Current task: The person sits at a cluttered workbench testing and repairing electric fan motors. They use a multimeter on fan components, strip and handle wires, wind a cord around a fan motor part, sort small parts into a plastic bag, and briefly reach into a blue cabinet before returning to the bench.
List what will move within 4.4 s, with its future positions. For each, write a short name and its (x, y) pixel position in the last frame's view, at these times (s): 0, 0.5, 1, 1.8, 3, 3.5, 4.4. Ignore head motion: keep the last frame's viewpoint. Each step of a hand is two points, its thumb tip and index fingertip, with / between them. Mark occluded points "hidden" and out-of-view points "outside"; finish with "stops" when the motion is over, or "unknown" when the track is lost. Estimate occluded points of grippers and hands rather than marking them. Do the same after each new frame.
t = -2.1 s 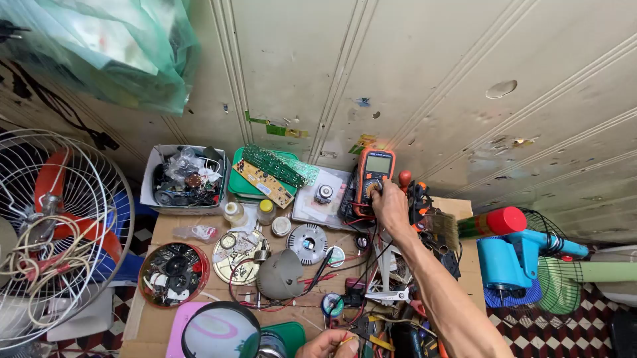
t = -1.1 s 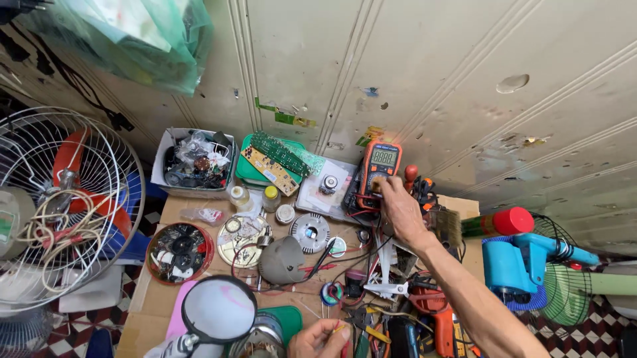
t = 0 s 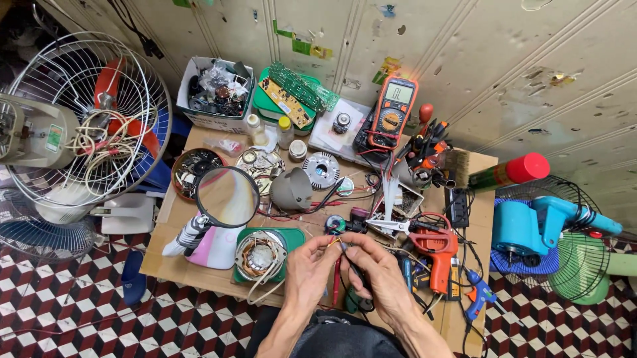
white sleeved motor lead cord: (271, 290) (275, 287) (276, 286) (335, 251) stops
black multimeter probe: (354, 265) (357, 267) (360, 262) (369, 262) (359, 253) (368, 248) (366, 259)
red multimeter probe: (336, 274) (338, 278) (342, 273) hidden hidden (338, 289) (342, 280)
left hand: (337, 247)/(338, 241) (338, 248)/(339, 243) (343, 244)/(344, 240) (344, 247)/(341, 240) (346, 248)/(340, 243) (351, 253)/(350, 248) (349, 248)/(350, 245)
right hand: (352, 251)/(342, 239) (355, 248)/(343, 238) (357, 248)/(344, 238) (361, 246)/(346, 238) (358, 243)/(344, 236) (365, 239)/(349, 234) (363, 248)/(350, 240)

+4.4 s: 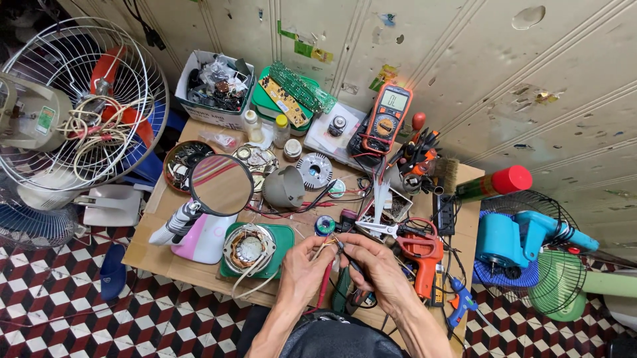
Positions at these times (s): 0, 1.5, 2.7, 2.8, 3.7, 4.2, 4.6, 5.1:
white sleeved motor lead cord: (320, 251) (268, 285) (320, 251) (320, 249) (319, 248) (318, 248) (320, 248) (326, 251)
black multimeter probe: (350, 259) (359, 258) (350, 254) (351, 252) (345, 254) (345, 254) (350, 256) (361, 238)
red multimeter probe: (325, 278) (341, 252) (337, 277) (337, 274) (336, 269) (337, 269) (339, 270) (352, 271)
right hand: (348, 247)/(336, 239) (344, 261)/(343, 258) (344, 244)/(335, 237) (345, 242)/(335, 235) (343, 239)/(332, 235) (344, 240)/(333, 235) (348, 240)/(338, 235) (365, 244)/(357, 236)

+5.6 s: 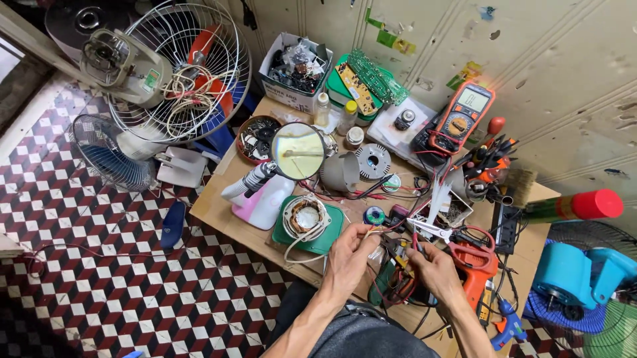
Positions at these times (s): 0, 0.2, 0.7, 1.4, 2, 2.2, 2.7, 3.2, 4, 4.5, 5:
white sleeved motor lead cord: (364, 237) (368, 240) (376, 255) (357, 273) (344, 271) (338, 270) (334, 264) (338, 264) (348, 283) (408, 279) (322, 322)
black multimeter probe: (422, 253) (412, 248) (397, 225) (397, 225) (397, 225) (397, 225) (397, 225) (397, 225) hidden hidden hidden
red multimeter probe: (415, 244) (400, 236) (383, 228) (383, 228) (383, 228) (383, 228) (383, 228) (383, 228) hidden hidden hidden
left hand: (377, 238)/(378, 232) (377, 244)/(380, 241) (387, 265)/(391, 255) (356, 256)/(362, 258) (344, 261)/(349, 261) (339, 255)/(346, 257) (337, 248)/(344, 248) (340, 252)/(347, 255) (360, 283)/(364, 276) (259, 226)/(258, 212) (309, 235)/(292, 190)
right hand: (410, 251)/(408, 255) (407, 250)/(415, 231) (397, 264)/(392, 255) (376, 273)/(369, 272) (361, 273)/(358, 264) (356, 270)/(352, 263) (354, 270)/(354, 259) (354, 267)/(352, 261) (330, 297)/(332, 277) (424, 279)/(420, 269) (356, 248)/(366, 231)

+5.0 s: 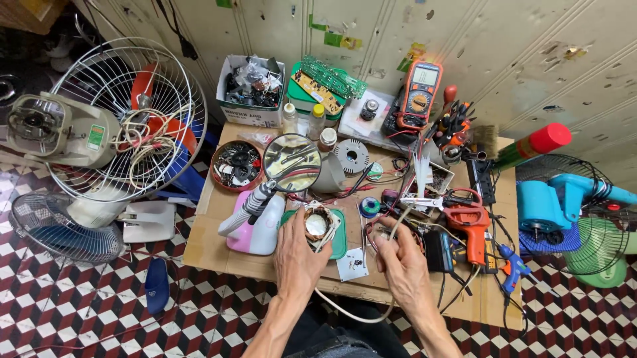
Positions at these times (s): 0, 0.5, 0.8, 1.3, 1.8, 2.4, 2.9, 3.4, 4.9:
fan motor stator with copper windings: (317, 225) (343, 235) (349, 234) (364, 249) (363, 251) (311, 221) (312, 231) (317, 233) (326, 230)
white sleeved motor lead cord: (373, 318) (391, 329) (391, 330) (357, 251) (354, 248) (350, 265) (336, 252) (350, 248) (361, 256)
left hand: (329, 244)/(299, 207) (332, 242)/(345, 235) (339, 242)/(348, 236) (377, 269)/(351, 227) (371, 264)/(359, 240) (328, 235)/(312, 222) (328, 246)/(318, 231) (333, 248)/(322, 230) (338, 254)/(326, 200)
right hand: (379, 239)/(380, 221) (420, 260)/(416, 252) (407, 282)/(406, 278) (387, 260)/(381, 251) (393, 252)/(383, 234) (360, 259)/(354, 262) (340, 242)/(332, 222) (346, 232)/(339, 230) (364, 232)/(352, 231)

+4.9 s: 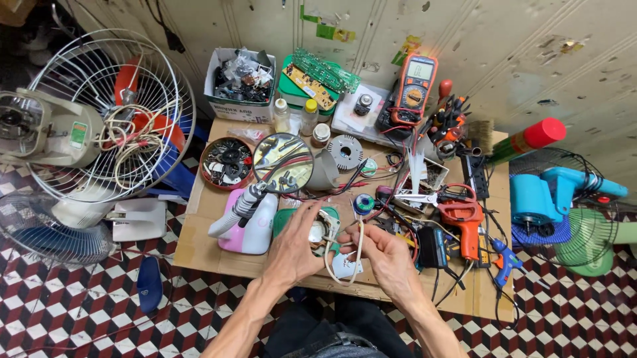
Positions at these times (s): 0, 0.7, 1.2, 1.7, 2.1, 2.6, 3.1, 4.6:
fan motor stator with copper windings: (320, 231) (330, 229) (332, 221) (362, 237) (379, 257) (358, 271) (354, 269) (354, 255)
white sleeved motor lead cord: (356, 261) (391, 232) (401, 249) (388, 254) (408, 284) (390, 298) (386, 298) (374, 289)
left hand: (333, 257)/(321, 202) (357, 246)/(317, 200) (358, 235)/(319, 192) (390, 260)/(345, 194) (384, 290)/(357, 205) (347, 248)/(344, 240) (336, 239)/(340, 236) (322, 235)/(313, 234)
right hand: (359, 235)/(347, 234) (454, 228)/(450, 213) (487, 286)/(486, 269) (453, 244)/(445, 226) (403, 253)/(383, 229) (384, 257)/(367, 251) (381, 256)/(367, 251) (371, 254)/(369, 236)

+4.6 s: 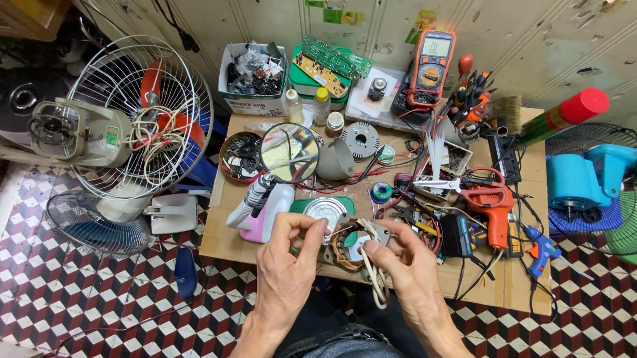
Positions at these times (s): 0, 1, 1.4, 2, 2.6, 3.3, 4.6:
fan motor stator with copper windings: (354, 245) (353, 229) (347, 248) (345, 226) (344, 243) (352, 234) (345, 239)
white sleeved motor lead cord: (376, 278) (380, 250) (361, 257) (364, 252) (379, 259) (388, 247) (372, 258)
left hand: (319, 225)/(311, 224) (216, 241)/(217, 231) (237, 150)/(237, 151) (171, 156)/(193, 176) (321, 221)/(330, 215) (308, 210)/(324, 214) (340, 221)/(334, 211)
right hand: (372, 244)/(373, 224) (367, 222)/(365, 211) (361, 246)/(362, 237) (369, 222)/(366, 209) (366, 218)/(358, 225) (376, 207)/(360, 224) (367, 227)/(355, 223)

